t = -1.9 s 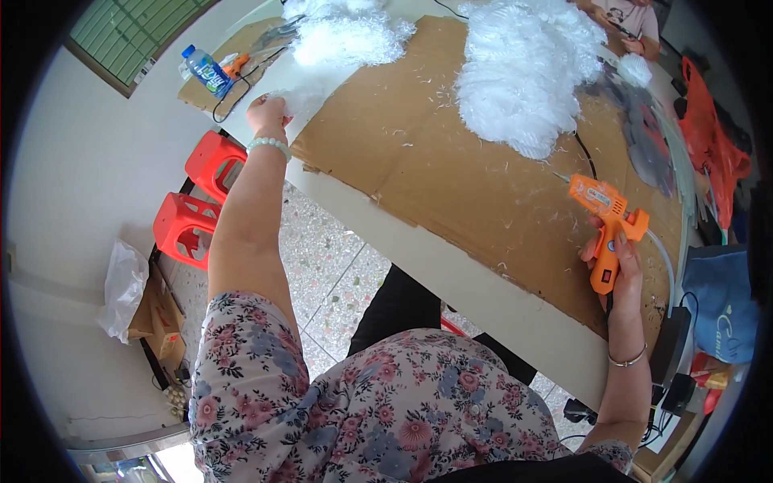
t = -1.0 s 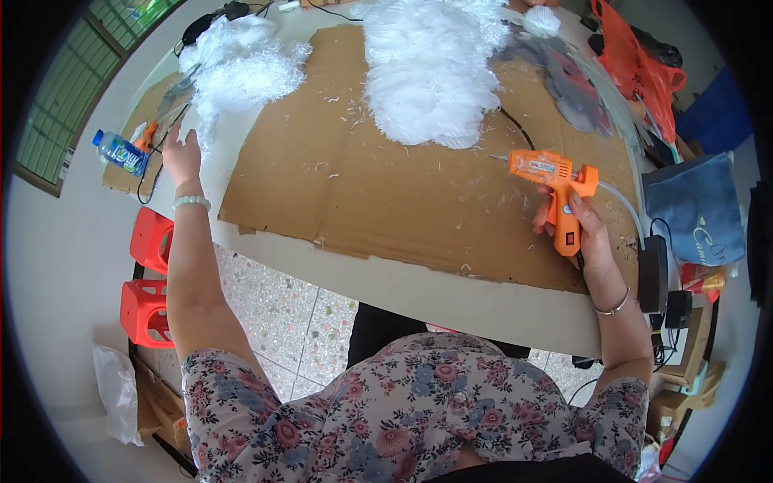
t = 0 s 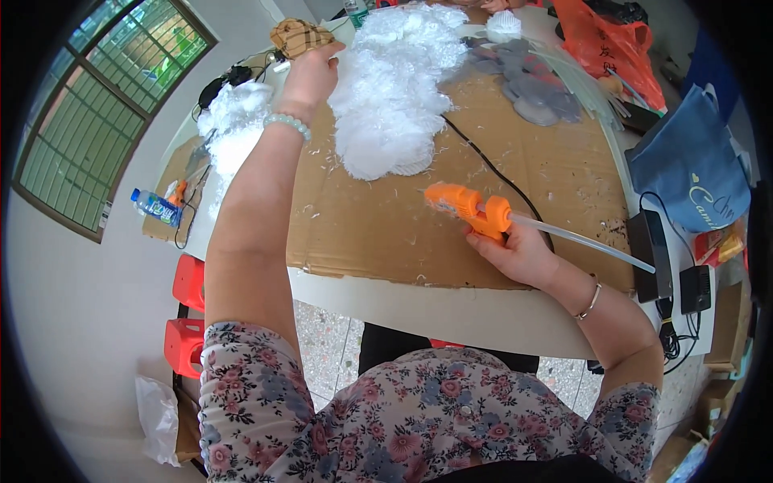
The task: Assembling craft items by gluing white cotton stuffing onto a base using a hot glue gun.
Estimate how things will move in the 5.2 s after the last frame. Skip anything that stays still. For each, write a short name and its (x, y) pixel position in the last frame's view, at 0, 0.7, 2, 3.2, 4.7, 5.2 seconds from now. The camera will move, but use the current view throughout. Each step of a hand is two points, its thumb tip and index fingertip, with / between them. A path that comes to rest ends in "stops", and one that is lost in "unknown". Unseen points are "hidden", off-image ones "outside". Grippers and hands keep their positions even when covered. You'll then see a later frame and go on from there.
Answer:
orange hot glue gun: (476, 210) (489, 203) (488, 176) (500, 170) stops
white ribbed fluffy fabric piece: hidden (323, 47) (391, 233) (397, 225) (429, 223) (464, 231)
left hand: (332, 60)/(340, 47) (300, 36)/(308, 30) (371, 224)/(371, 203) (421, 252)/(428, 220) (464, 272)/(480, 243) (373, 190)/(375, 181)
right hand: (471, 240)/(471, 226) (483, 230)/(473, 208) (482, 195)/(465, 180) (496, 182)/(479, 172) (491, 185)/(472, 176) (492, 187)/(473, 176)

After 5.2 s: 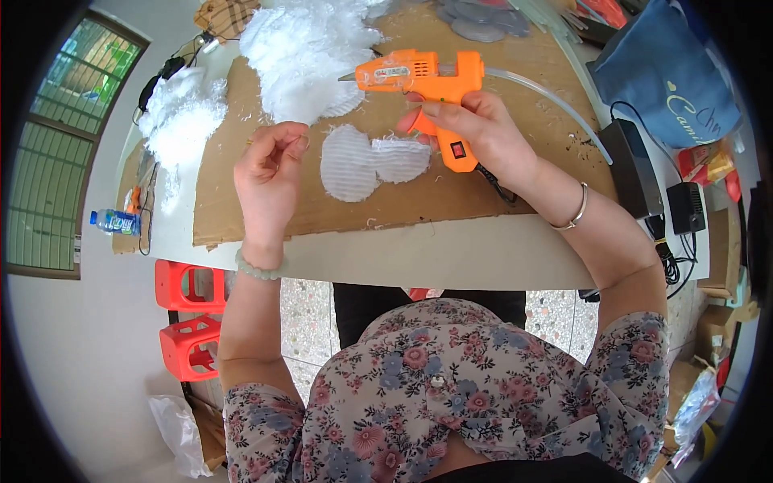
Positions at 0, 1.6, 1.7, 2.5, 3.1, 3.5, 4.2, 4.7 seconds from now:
orange hot glue gun: (435, 87) (544, 55) (545, 55) (531, 52) (524, 48) (523, 48) (524, 46) (527, 53)
translucent plastic cutout: hidden hidden hidden (432, 31) (425, 40) (409, 33) (348, 72) (359, 160)
translucent plastic cutout: hidden hidden hidden (421, 39) (413, 49) (391, 65) stops
left hand: (301, 137)/(302, 127) (456, 16)/(444, 4) (455, 15)/(443, 4) (420, 37)/(414, 32) (403, 44)/(387, 17) (391, 36)/(386, 17) (311, 77)/(318, 61) (319, 168)/(327, 163)
right hand: (431, 104)/(410, 98) (531, 51)/(519, 51) (532, 51)/(521, 51) (520, 46)/(507, 47) (512, 44)/(503, 47) (508, 45)/(497, 46) (514, 46)/(507, 44) (515, 50)/(504, 45)

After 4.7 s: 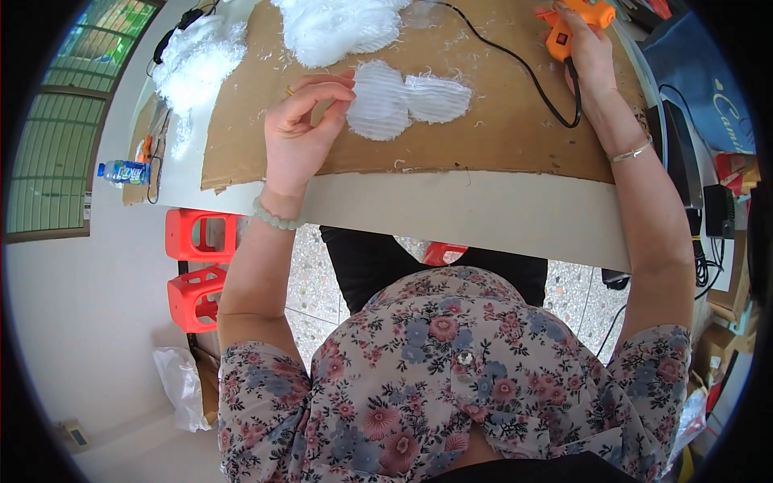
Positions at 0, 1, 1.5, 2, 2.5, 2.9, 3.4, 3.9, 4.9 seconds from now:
orange hot glue gun: (577, 14) (574, 9) (575, 9) (571, 19) (485, 40) (464, 59) (459, 65) (519, 17) (473, 44)
translucent plastic cutout: (389, 97) (399, 98) (402, 96) (401, 97) (403, 96) (402, 98) (397, 99) (408, 96) (398, 94)
left hand: (343, 103)/(352, 96) (354, 108)/(368, 100) (353, 105)/(369, 93) (349, 113)/(371, 100) (355, 110)/(372, 98) (362, 112)/(373, 99) (368, 113)/(374, 96) (368, 114)/(374, 95) (353, 98)/(358, 85)
right hand: (566, 9)/(553, 3) (562, 10)/(553, 6) (563, 8)/(552, 5) (559, 9)/(548, 2) (477, 46)/(448, 39) (459, 84)/(432, 75) (450, 89)/(431, 81) (503, 29)/(474, 19) (469, 65)/(451, 62)

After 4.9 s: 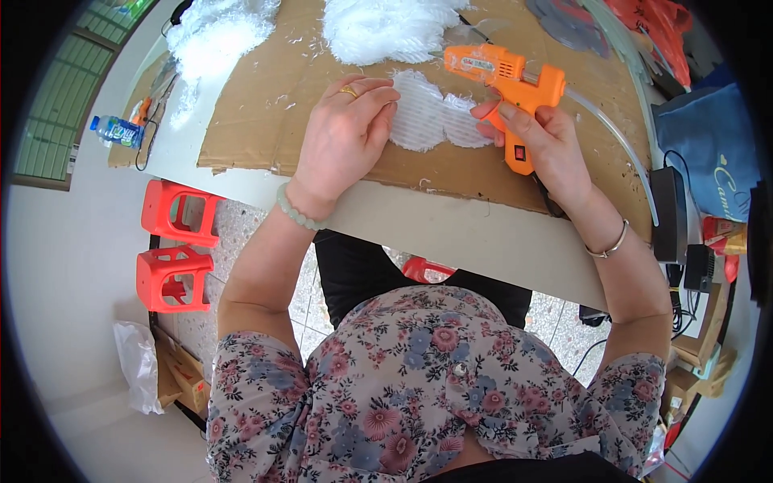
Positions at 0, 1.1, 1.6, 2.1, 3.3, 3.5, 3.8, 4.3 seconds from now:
orange hot glue gun: (513, 85) (511, 91) (509, 90) (589, 71) (592, 163) (586, 157) (578, 147) (561, 132)
white ribbed fluffy fabric piece: (437, 115) (435, 114) (437, 115) (448, 113) (457, 129) stops
left hand: (386, 108)/(395, 96) (405, 177)/(406, 150) (417, 171)/(413, 146) (456, 180)/(452, 150) (446, 214)/(472, 177) (449, 215)/(471, 178) stops
right hand: (506, 104)/(487, 96) (504, 107)/(484, 96) (501, 107)/(481, 95) (589, 90)/(554, 71) (601, 203)/(589, 162) (594, 200)/(586, 161) (581, 196)/(581, 159) (572, 180)/(562, 142)

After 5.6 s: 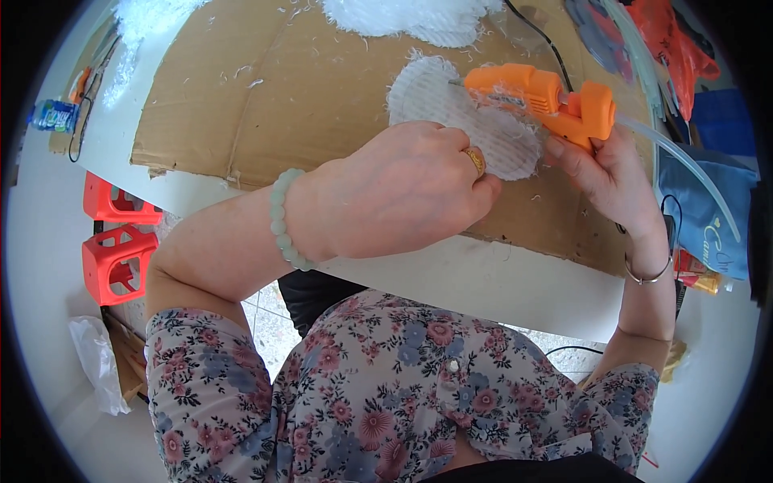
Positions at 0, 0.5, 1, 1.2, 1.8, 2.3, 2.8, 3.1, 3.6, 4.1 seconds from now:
orange hot glue gun: (546, 103) (543, 102) (525, 88) (521, 90) (517, 96) (523, 90) (527, 80) (523, 83) (524, 92) (563, 87)
white ribbed fluffy fabric piece: (464, 117) (463, 115) (462, 111) (461, 113) (462, 120) (464, 120) (465, 116) (462, 118) (462, 124) (448, 91)
left hand: (448, 213)/(465, 182) (453, 209)/(465, 181) (453, 209)/(465, 183) (452, 208)/(469, 183) (448, 216)/(472, 188) (456, 212)/(459, 195) (451, 222)/(468, 192) (450, 222)/(469, 191) (450, 212)/(473, 178) (448, 168)/(460, 147)
right hand: (551, 148)/(545, 116) (552, 146)/(546, 123) (532, 133)/(535, 111) (528, 136)/(532, 113) (525, 141)/(520, 115) (533, 143)/(526, 122) (532, 123)/(531, 117) (531, 127)/(523, 111) (533, 127)/(515, 118) (565, 96)/(525, 79)

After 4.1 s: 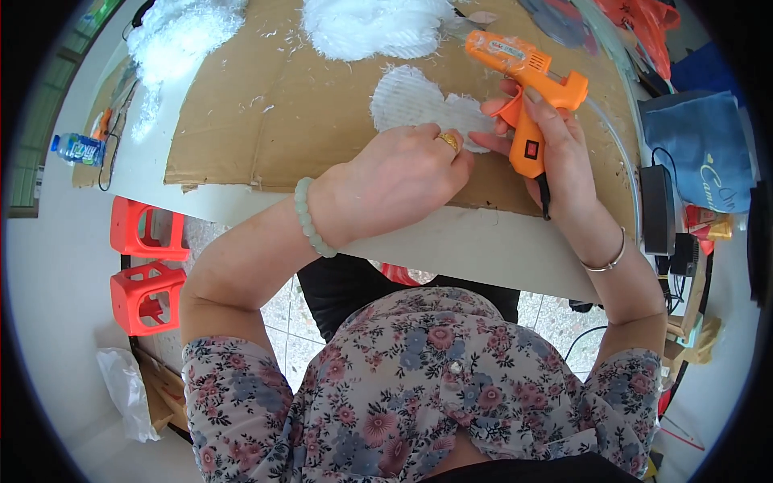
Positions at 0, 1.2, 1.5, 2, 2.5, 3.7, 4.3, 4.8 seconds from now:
orange hot glue gun: (531, 82) (512, 94) (509, 94) (508, 93) (509, 94) (510, 95) (528, 91) (529, 90)
white ribbed fluffy fabric piece: (432, 109) (423, 118) (425, 121) (427, 124) (427, 125) (433, 129) (439, 127) (453, 131)
left hand: (443, 179)/(452, 158) (391, 70)/(390, 72) (390, 90)/(392, 90) (401, 91)/(407, 84) (413, 106)/(418, 90) (404, 120)/(430, 113) (407, 129)/(423, 121) (427, 135)/(467, 127)
right hand: (534, 90)/(499, 84) (505, 102)/(479, 98) (503, 104)/(477, 98) (501, 105)/(476, 100) (501, 104)/(476, 99) (502, 103)/(477, 99) (522, 99)/(499, 96) (525, 96)/(498, 92)

